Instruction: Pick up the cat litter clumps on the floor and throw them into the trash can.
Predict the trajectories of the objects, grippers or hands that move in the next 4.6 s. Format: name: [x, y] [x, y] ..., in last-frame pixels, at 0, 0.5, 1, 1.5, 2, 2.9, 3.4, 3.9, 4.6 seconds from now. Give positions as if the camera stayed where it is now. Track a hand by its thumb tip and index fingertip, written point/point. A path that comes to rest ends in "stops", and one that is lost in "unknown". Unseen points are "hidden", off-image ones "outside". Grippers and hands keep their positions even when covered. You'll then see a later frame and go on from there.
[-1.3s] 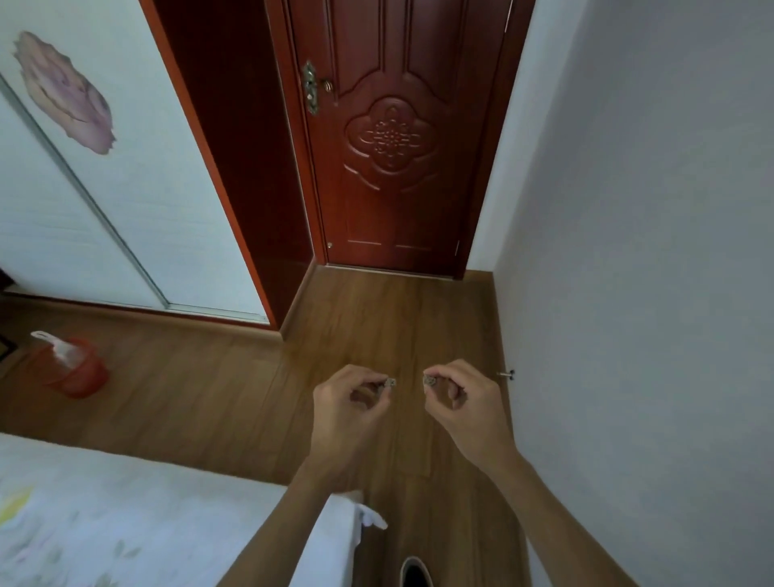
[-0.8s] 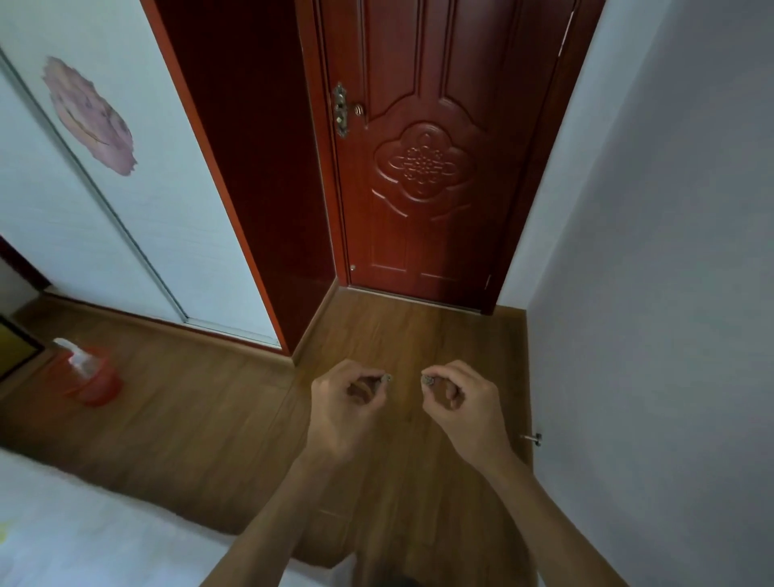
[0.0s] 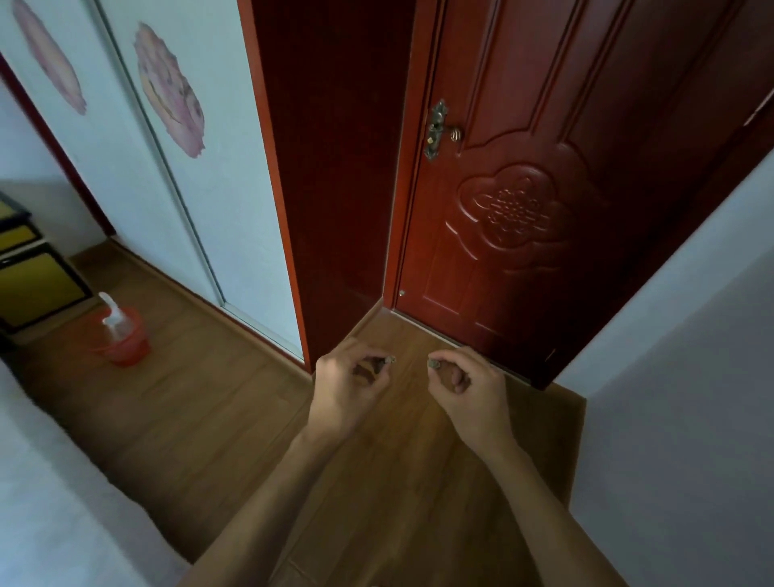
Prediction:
small gray cat litter clump: [388, 361] [321, 290] [260, 239] [160, 233] [56, 226] [8, 190] outside outside [66, 309]
small gray cat litter clump: [433, 363] [355, 282] [289, 226] [198, 220] [93, 211] [37, 179] [14, 202] [17, 239] [79, 298]
left hand: [388, 367]/[391, 357] [320, 295]/[321, 289] [261, 243]/[259, 239] [163, 238]/[162, 234] [64, 229]/[59, 225] [13, 193]/[10, 190] outside outside [68, 312]/[65, 308]
right hand: [429, 371]/[427, 356] [353, 288]/[349, 277] [290, 231]/[285, 225] [199, 227]/[192, 219] [94, 217]/[85, 209] [38, 184]/[29, 177] [15, 209]/[6, 202] [19, 242]/[14, 238] [79, 300]/[76, 299]

